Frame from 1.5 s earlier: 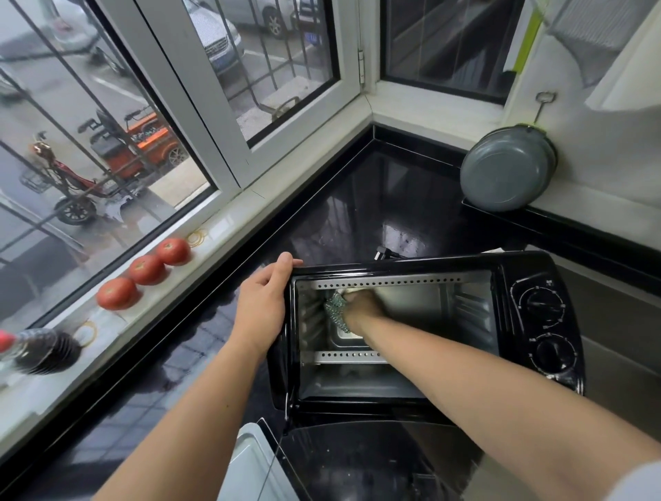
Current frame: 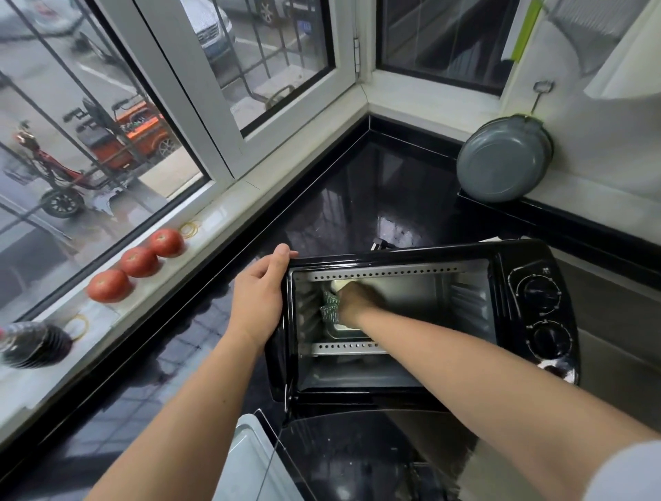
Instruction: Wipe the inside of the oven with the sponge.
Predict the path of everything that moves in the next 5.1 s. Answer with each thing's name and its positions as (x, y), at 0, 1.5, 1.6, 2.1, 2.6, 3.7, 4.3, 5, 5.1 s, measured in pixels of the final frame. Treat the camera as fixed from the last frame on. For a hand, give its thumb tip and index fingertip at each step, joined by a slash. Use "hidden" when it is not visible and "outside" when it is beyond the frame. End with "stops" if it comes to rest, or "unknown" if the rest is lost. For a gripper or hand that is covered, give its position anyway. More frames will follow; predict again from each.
green scouring sponge: (330, 308) (315, 309) (309, 314) (320, 305) (331, 305) (314, 308) (315, 355) (339, 372) (390, 373)
left hand: (285, 242)/(302, 253) (284, 242)/(302, 253) (284, 241)/(301, 254) (286, 238)/(301, 252) (284, 242)/(299, 253) (282, 242)/(298, 255) (280, 248)/(298, 258) (280, 250)/(299, 267) (278, 255)/(297, 269)
right hand: (342, 312)/(339, 302) (317, 312)/(322, 310) (311, 316)/(321, 313) (332, 303)/(335, 303) (336, 298)/(348, 304) (325, 326)/(323, 316) (317, 356)/(323, 349) (343, 367)/(360, 372) (382, 366)/(408, 373)

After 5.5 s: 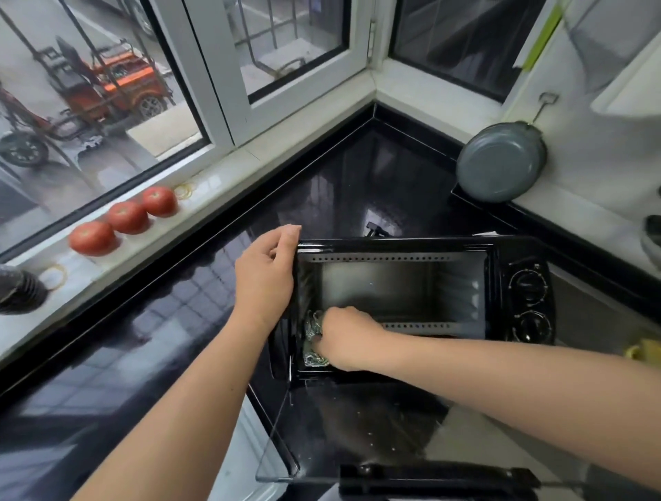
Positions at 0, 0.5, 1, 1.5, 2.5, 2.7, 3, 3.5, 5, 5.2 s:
green scouring sponge: (313, 343) (305, 343) (310, 338) (339, 338) (402, 338) (425, 335) (408, 334) (443, 335) (408, 332) (417, 329)
black toaster oven: (415, 308) (410, 317) (408, 297) (409, 306) (404, 302) stops
left hand: (297, 230)/(311, 237) (334, 235)/(314, 244) (320, 221)/(302, 232) (323, 229)/(302, 238) stops
right hand: (314, 340)/(331, 342) (306, 338)/(314, 337) (310, 324)/(311, 299) (441, 333)/(439, 319) (423, 345)/(425, 342) (440, 320)/(413, 331) (411, 320)/(393, 319) (434, 322)/(430, 324) (411, 326)/(405, 292) (421, 318)/(415, 298)

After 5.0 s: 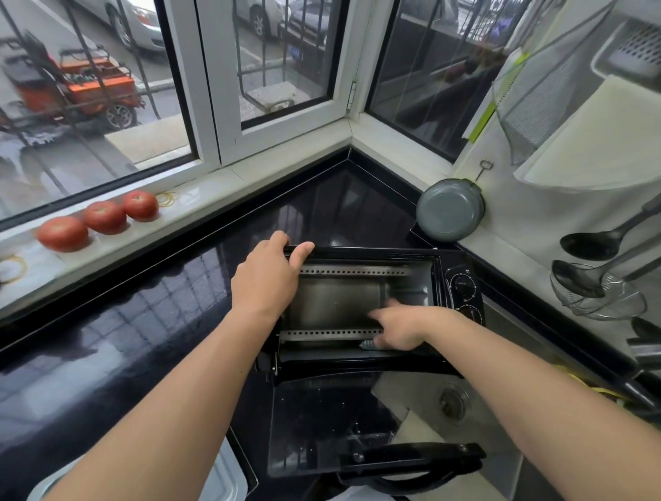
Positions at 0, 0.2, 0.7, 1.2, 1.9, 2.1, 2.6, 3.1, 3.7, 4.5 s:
green scouring sponge: (372, 343) (379, 342) (376, 345) (392, 346) (346, 347) (362, 347) (356, 348) (356, 344) (322, 347) (302, 351)
right hand: (375, 337)/(371, 308) (383, 332)/(378, 315) (345, 315)/(348, 307) (361, 318)/(363, 319) (348, 338)/(343, 324) (351, 346)/(353, 327) (352, 348)/(344, 334) (353, 345)/(342, 331) (324, 348)/(317, 327) (290, 347)/(298, 327)

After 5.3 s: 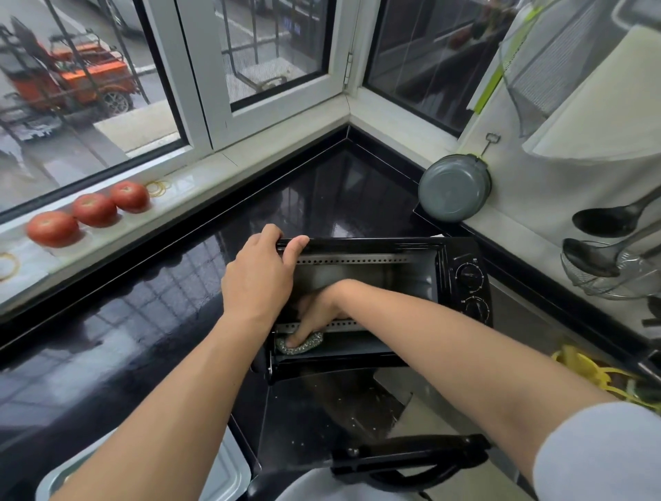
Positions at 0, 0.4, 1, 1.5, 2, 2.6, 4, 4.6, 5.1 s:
green scouring sponge: (299, 344) (377, 330) (302, 339) (323, 315) (342, 294) (307, 273) (331, 272) (318, 276) (328, 278)
right hand: (284, 341)/(296, 314) (363, 331)/(364, 300) (290, 311)/(292, 317) (353, 302)/(358, 298) (345, 294)/(348, 293) (292, 302)/(289, 297) (316, 289)/(305, 278) (308, 303)/(297, 282) (329, 300)/(331, 269)

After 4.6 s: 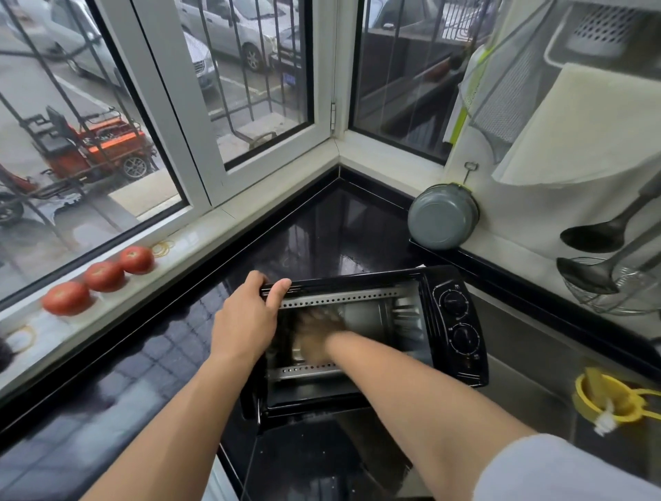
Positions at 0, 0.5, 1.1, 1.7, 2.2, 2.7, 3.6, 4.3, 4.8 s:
green scouring sponge: (315, 318) (325, 320) (363, 315) (355, 310) (348, 304) (339, 310) (342, 303) (339, 306) (337, 308)
black toaster oven: (368, 343) (367, 344) (367, 344) (362, 328) (355, 334) (357, 335) (359, 331) stops
right hand: (306, 347)/(295, 326) (327, 342)/(328, 309) (346, 337)/(366, 302) unknown

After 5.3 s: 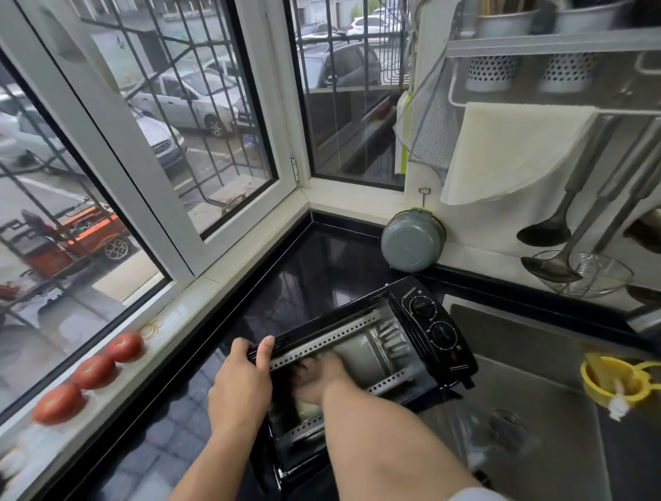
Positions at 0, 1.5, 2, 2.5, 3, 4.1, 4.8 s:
green scouring sponge: hidden (353, 319) (358, 319) (316, 355) (308, 360) (360, 430) (363, 456)
black toaster oven: (362, 374) (354, 373) (357, 377) (358, 380) (358, 378) (364, 400) (376, 396)
left hand: (265, 335)/(255, 353) (265, 335)/(254, 357) (264, 339)/(255, 361) (262, 342)/(254, 366) (260, 344)/(254, 368) (267, 366)/(263, 379) (274, 403)/(264, 387)
right hand: (315, 348)/(292, 351) (369, 327)/(355, 321) (370, 323)/(360, 314) (324, 339)/(322, 336) (322, 343)/(318, 335) (382, 432)/(368, 433) (401, 464)/(380, 467)

